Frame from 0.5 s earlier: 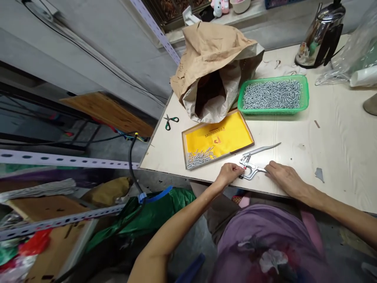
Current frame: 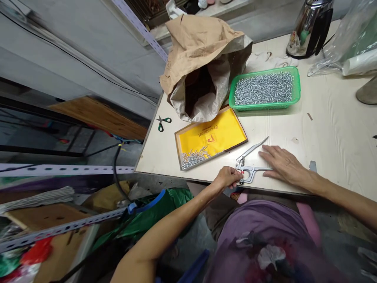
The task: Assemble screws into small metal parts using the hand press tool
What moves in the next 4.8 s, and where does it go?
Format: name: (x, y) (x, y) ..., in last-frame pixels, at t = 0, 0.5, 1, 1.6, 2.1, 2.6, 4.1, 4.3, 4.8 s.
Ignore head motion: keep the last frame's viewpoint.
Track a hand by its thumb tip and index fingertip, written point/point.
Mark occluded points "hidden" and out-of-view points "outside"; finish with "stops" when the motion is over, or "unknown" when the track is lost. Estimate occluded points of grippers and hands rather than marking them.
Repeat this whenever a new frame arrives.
silver hand press pliers: (247, 164) (247, 167) (253, 162) (254, 160) (248, 161) (243, 158) (245, 162) stops
left hand: (246, 176)/(241, 179) (242, 177)/(240, 182) (263, 171)/(264, 151) (262, 163)/(263, 155) (270, 177)/(274, 169) (267, 178)/(272, 175) (240, 168)/(239, 172) (240, 169)/(239, 174) (240, 175)/(237, 177)
right hand: (263, 170)/(259, 156) (262, 170)/(258, 153) (266, 170)/(261, 153) (268, 162)/(267, 154) (261, 142)/(263, 144) (230, 167)/(232, 172) unknown

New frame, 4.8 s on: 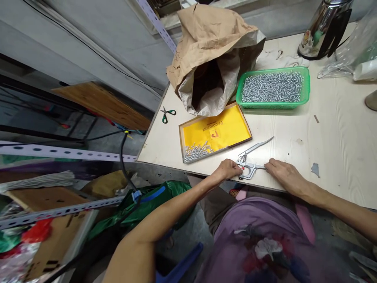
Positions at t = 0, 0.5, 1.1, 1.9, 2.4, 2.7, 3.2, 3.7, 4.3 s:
silver hand press pliers: (249, 162) (248, 163) (248, 164) (254, 163) (257, 160) (257, 159) (250, 160) (246, 162) (246, 162)
left hand: (242, 172)/(239, 174) (242, 174)/(238, 177) (242, 175)/(240, 178) (258, 170)/(257, 158) (268, 163)/(266, 159) (268, 160)/(265, 157) (276, 178)/(277, 168) (238, 173)/(243, 169) (205, 140)/(208, 142)
right hand: (271, 169)/(267, 174) (273, 170)/(267, 175) (265, 171)/(257, 147) (265, 169)/(263, 157) (270, 162)/(270, 160) (268, 158)/(270, 157) (269, 139)/(269, 142) (243, 164)/(242, 171) (257, 107)/(253, 107)

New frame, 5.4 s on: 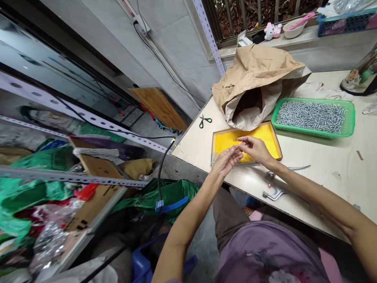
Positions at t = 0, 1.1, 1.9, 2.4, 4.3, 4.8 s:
small screw with metal sleeve: (239, 146) (238, 152) (268, 186) (268, 190) hidden hidden
left hand: (241, 146)/(239, 147) (240, 150)/(234, 153) (270, 188)/(267, 190) (271, 195)/(265, 195) (291, 183)/(288, 182) unknown
right hand: (239, 146)/(236, 143) (239, 149)/(238, 150) (297, 197)/(292, 197) (299, 198)/(294, 201) (297, 182)/(300, 187) unknown

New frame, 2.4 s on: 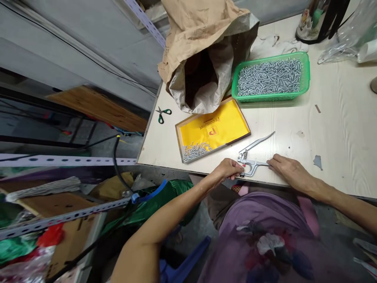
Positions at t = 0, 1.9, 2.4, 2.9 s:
silver hand press pliers: (249, 159) (253, 152) (248, 152) (243, 153)
left hand: (247, 171)/(242, 172) (264, 153)/(262, 153) unknown
right hand: (271, 165)/(269, 168) (268, 151)/(272, 154) unknown

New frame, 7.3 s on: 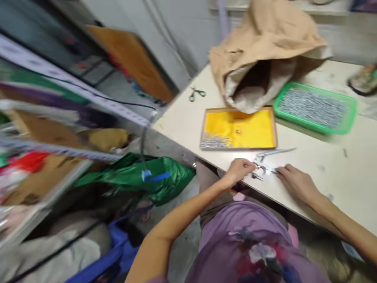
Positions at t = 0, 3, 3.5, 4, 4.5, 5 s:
small screw with metal sleeve: (256, 166) hidden hidden hidden (258, 176) (258, 177)

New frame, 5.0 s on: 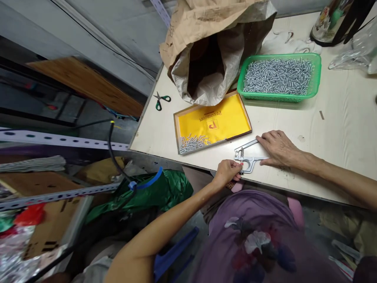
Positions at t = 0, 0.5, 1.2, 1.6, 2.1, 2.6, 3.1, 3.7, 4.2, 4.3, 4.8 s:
silver hand press pliers: (246, 156) (247, 156) (255, 153) (253, 151) (247, 150) (242, 150) (242, 150) (246, 150) stops
left hand: (240, 167)/(242, 169) (240, 167)/(239, 170) (260, 160)/(261, 149) (260, 153)/(260, 146) (274, 170)/(274, 159) (222, 156)/(225, 153) (205, 137)/(206, 142) (239, 158)/(238, 161) (242, 162)/(238, 163) (240, 162)/(238, 163) (239, 162)/(238, 164)
right hand: (259, 161)/(256, 139) (261, 160)/(259, 146) (268, 160)/(266, 150) (265, 152)/(265, 146) (266, 131)/(266, 133) (238, 156)/(239, 160) (259, 103)/(259, 104) (262, 158)/(260, 161) (264, 159)/(260, 162) stops

